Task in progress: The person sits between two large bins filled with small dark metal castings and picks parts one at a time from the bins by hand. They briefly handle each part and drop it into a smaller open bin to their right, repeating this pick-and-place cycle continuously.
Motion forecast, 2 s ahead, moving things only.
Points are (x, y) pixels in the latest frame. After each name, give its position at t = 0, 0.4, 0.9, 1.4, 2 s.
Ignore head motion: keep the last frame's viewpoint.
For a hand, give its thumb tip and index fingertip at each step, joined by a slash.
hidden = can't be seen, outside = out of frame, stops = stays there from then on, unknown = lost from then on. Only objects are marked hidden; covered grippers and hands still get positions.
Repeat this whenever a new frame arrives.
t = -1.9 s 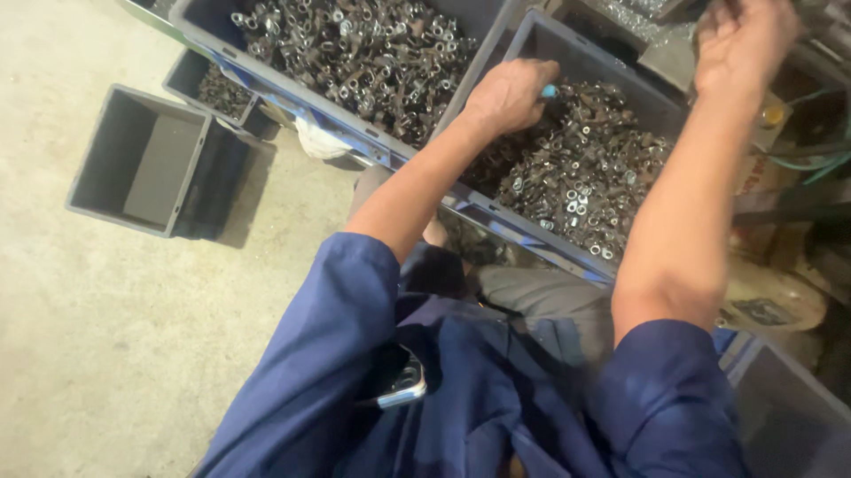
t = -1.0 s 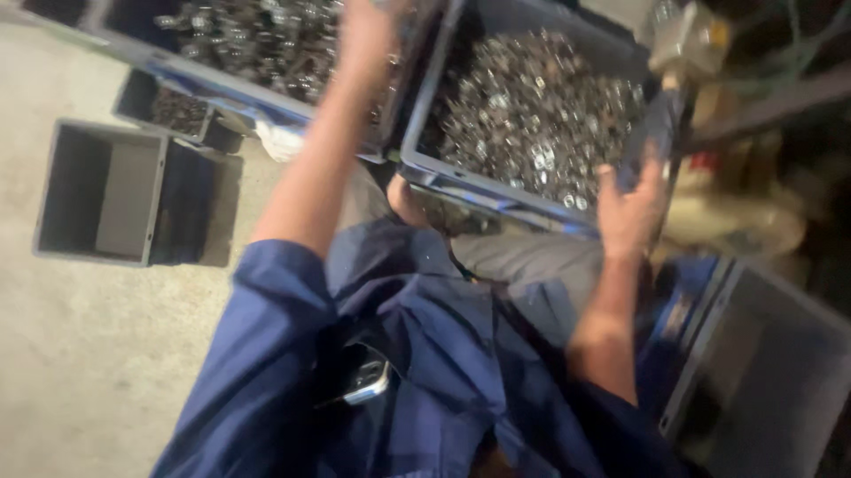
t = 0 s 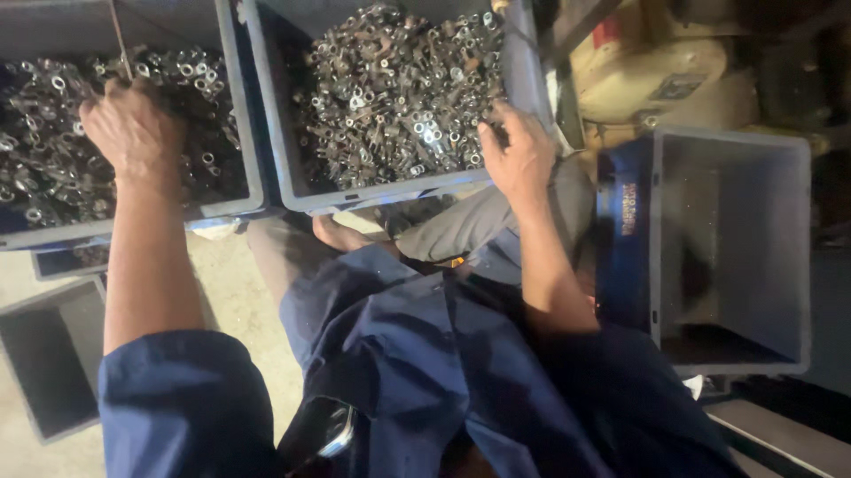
metal rod tool with turquoise handle: (129, 69) (120, 64) (90, 69) (390, 85) (441, 99)
small dark metal casting: hidden hidden hidden (402, 112) (454, 102)
left hand: (146, 101)/(152, 100) (139, 98)/(139, 88) (133, 92)/(124, 92) (403, 130)/(399, 107) (426, 134)/(435, 93)
right hand: (483, 125)/(495, 103) (498, 102)/(522, 66) (462, 124)/(471, 100) (437, 139)/(447, 93) (455, 105)/(454, 98)

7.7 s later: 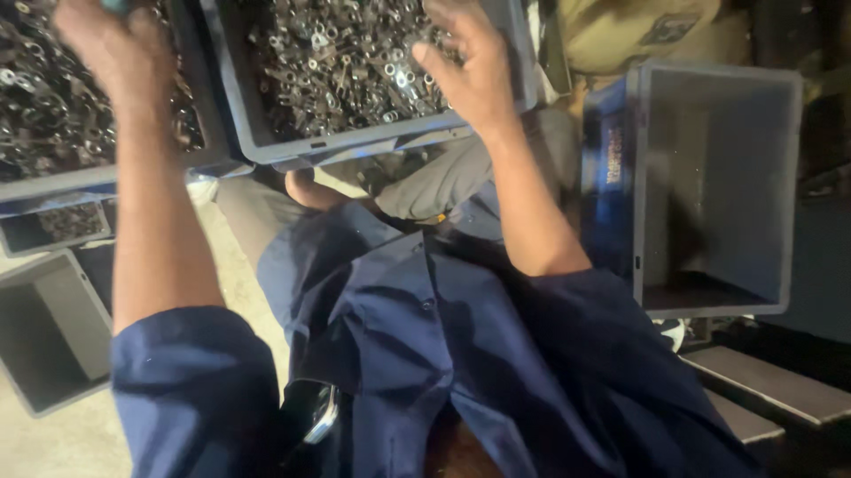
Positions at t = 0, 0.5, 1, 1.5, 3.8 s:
metal rod tool with turquoise handle: (114, 4) (53, 37) (88, 81) (21, 18) outside
small dark metal casting: hidden hidden hidden (53, 27) (407, 17)
left hand: (125, 7)/outside (70, 58)/(79, 71) (104, 88)/(98, 73) (66, 34)/(59, 25) outside
right hand: (421, 50)/(428, 10) (411, 72)/(415, 42) (412, 72)/(416, 47) (408, 72)/(412, 46) (419, 11)/(414, 1)

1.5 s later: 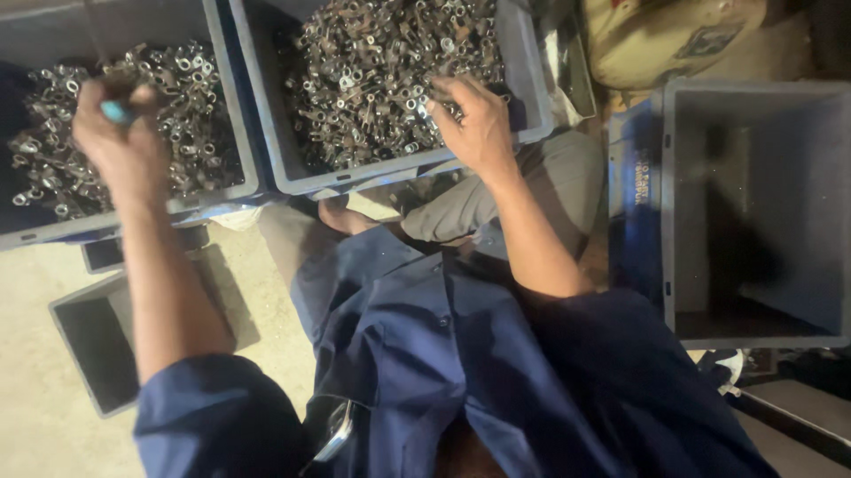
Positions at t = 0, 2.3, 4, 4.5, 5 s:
metal rod tool with turquoise handle: (106, 77) (283, 43) (300, 26) (296, 27) (242, 23)
small dark metal casting: (130, 82) (431, 52) hidden hidden hidden
left hand: (140, 87)/(136, 81) (284, 47)/(280, 24) (304, 43)/(294, 20) (302, 39)/(292, 16) (259, 31)/(247, 7)
right hand: (432, 103)/(435, 79) (442, 47)/(438, 37) unknown

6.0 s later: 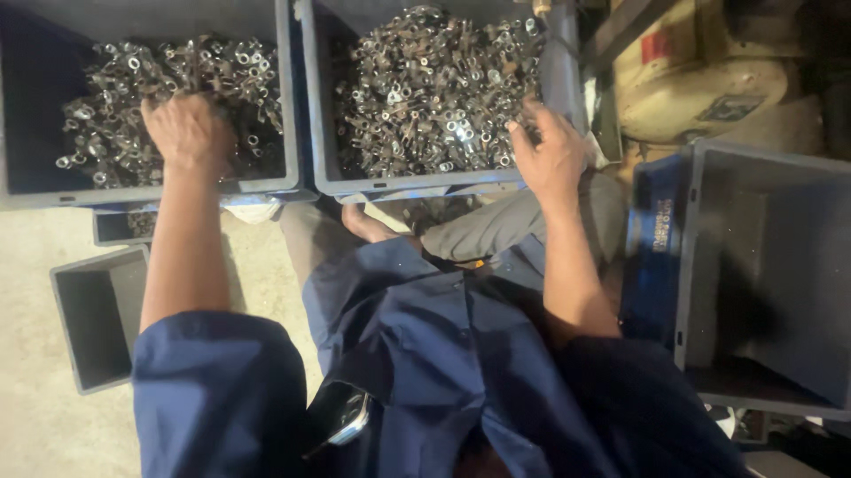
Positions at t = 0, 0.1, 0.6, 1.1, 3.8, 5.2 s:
metal rod tool with turquoise handle: (197, 85) (199, 91) (184, 95) (193, 90) hidden (364, 42)
left hand: (200, 108)/(204, 124) (205, 119)/(205, 132) (198, 113)/(196, 134) (194, 114)/(195, 108) unknown
right hand: (513, 125)/(526, 100) (513, 124)/(526, 100) (509, 123)/(522, 100) (507, 122)/(519, 101) (530, 112)/(539, 102) unknown

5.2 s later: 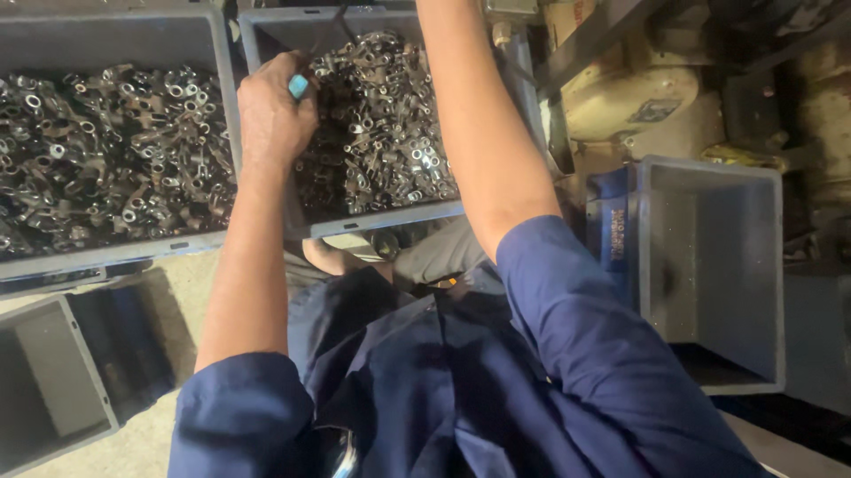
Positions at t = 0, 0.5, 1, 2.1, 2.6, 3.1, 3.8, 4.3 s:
metal rod tool with turquoise handle: (310, 64) (306, 64) (297, 65) (283, 67) (211, 106) (147, 141) (99, 116) (385, 133)
small dark metal casting: hidden hidden hidden (435, 82) (430, 132) hidden hidden hidden
left hand: (307, 78)/(302, 57) (307, 78)/(302, 52) (299, 76)/(298, 46) (290, 67)/(288, 46) unknown

